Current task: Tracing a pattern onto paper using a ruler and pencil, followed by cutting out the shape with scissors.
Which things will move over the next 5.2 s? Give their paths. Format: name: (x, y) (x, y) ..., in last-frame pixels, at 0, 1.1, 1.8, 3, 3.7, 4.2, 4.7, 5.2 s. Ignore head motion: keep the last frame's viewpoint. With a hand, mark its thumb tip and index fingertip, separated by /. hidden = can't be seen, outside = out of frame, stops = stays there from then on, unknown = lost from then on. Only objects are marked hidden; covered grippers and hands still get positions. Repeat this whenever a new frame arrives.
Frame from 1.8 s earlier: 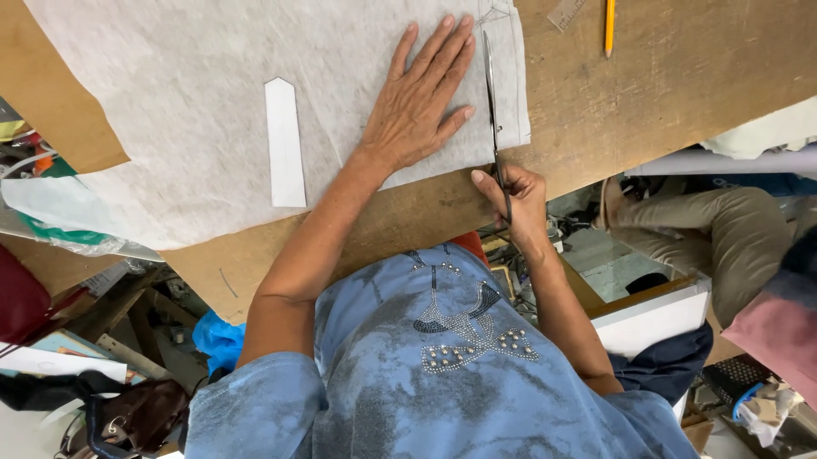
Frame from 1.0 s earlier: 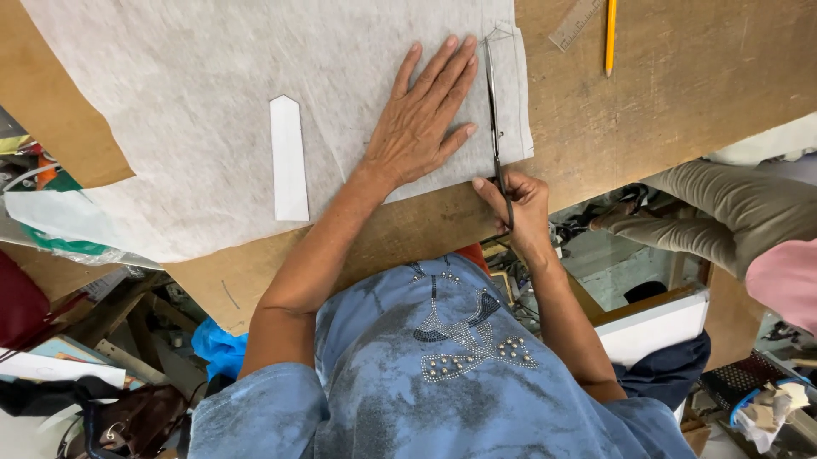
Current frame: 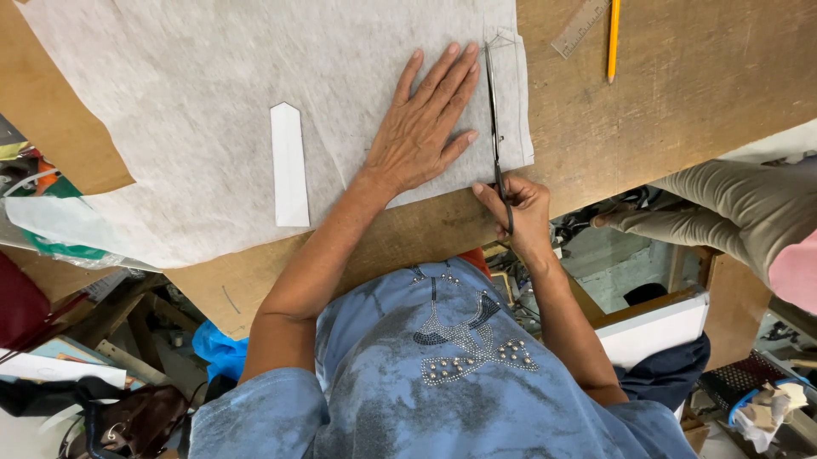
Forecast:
metal scissors with black handles: (497, 144) (495, 143) (497, 149) (631, 191) (596, 201) (478, 214) (442, 236) (435, 242)
white strip with pencil outline: (511, 99) (511, 99) (511, 99) (571, 228) (494, 245) (410, 178) (375, 139) (381, 162)
left hand: (479, 126)/(480, 65) (478, 126)/(480, 66) (474, 98)/(475, 49) (581, 207)/(578, 207) (480, 256)/(494, 243) (407, 204)/(424, 178) (400, 165)/(389, 127) (393, 186)/(388, 142)
right hand: (477, 185)/(508, 214) (475, 184)/(507, 213) (482, 196)/(515, 227) (549, 221)/(576, 228) (513, 226)/(535, 243) (458, 263)/(468, 277) (438, 287)/(442, 299) (432, 289)/(441, 296)

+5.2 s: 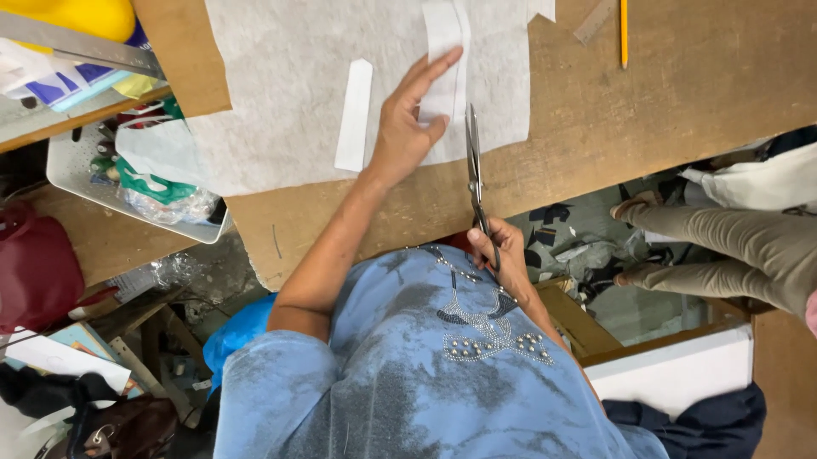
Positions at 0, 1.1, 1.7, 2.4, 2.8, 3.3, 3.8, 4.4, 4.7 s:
metal scissors with black handles: (475, 186) (486, 171) (489, 170) (493, 176) (494, 177) (495, 178) (501, 173) stops
white strip with pencil outline: (446, 64) (461, 47) (466, 48) (474, 56) (478, 56) (479, 53) (486, 60) stops
left hand: (445, 116)/(452, 52) (473, 93)/(469, 26) (482, 92)/(472, 26) (487, 102)/(483, 30) (489, 103)/(488, 28) (491, 104)/(493, 26) (493, 120)/(503, 41) stops
right hand: (470, 229)/(477, 245) (478, 224)/(487, 239) (478, 224)/(490, 239) (477, 229)/(495, 247) (477, 230)/(496, 249) (474, 228)/(499, 251) (482, 224)/(499, 243) stops

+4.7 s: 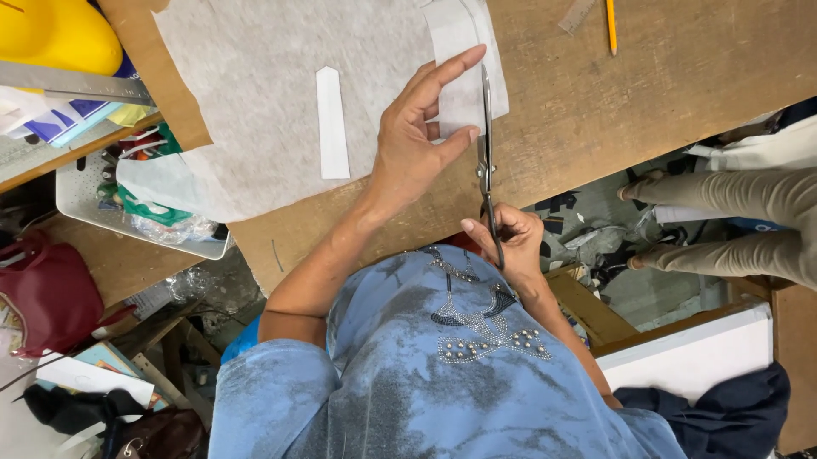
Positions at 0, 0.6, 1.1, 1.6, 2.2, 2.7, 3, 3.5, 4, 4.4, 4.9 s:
metal scissors with black handles: (486, 171) (486, 169) (487, 167) (486, 169) (491, 163) (495, 159) (498, 154) (497, 155) (497, 149) (494, 148) (540, 138)
white strip with pencil outline: (458, 68) (460, 68) (463, 74) (462, 71) (467, 83) (473, 91) (475, 102) (473, 108) (477, 116) (473, 117) (403, 80)
left hand: (475, 129)/(476, 54) (475, 105)/(469, 41) (476, 113)/(478, 49) (473, 83)/(464, 21) (476, 105)/(476, 44) (479, 118)/(472, 44) (481, 127)/(480, 55) (478, 130)/(478, 56) (479, 140)/(483, 64) (476, 141)/(479, 68) (410, 97)/(392, 37)
right hand: (464, 220)/(497, 244) (465, 221)/(493, 240) (465, 216)/(498, 239) (465, 219)/(494, 241) (465, 214)/(494, 236) (468, 212)/(491, 232) (469, 208)/(489, 229) (467, 206)/(492, 229) (467, 200)/(493, 224) (465, 199)/(493, 225) (511, 179)/(522, 207)

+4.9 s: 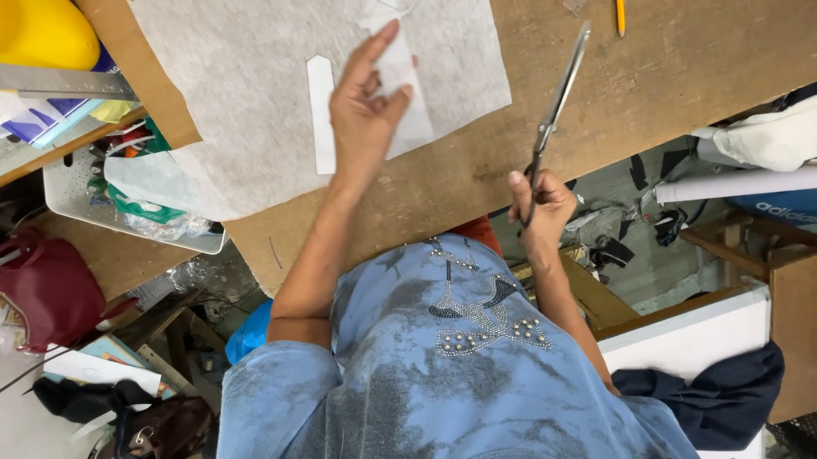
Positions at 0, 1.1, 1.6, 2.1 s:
metal scissors with black handles: (545, 131) (743, 12) outside outside
right hand: (514, 175)/(526, 203) (694, 56)/(701, 88) outside outside

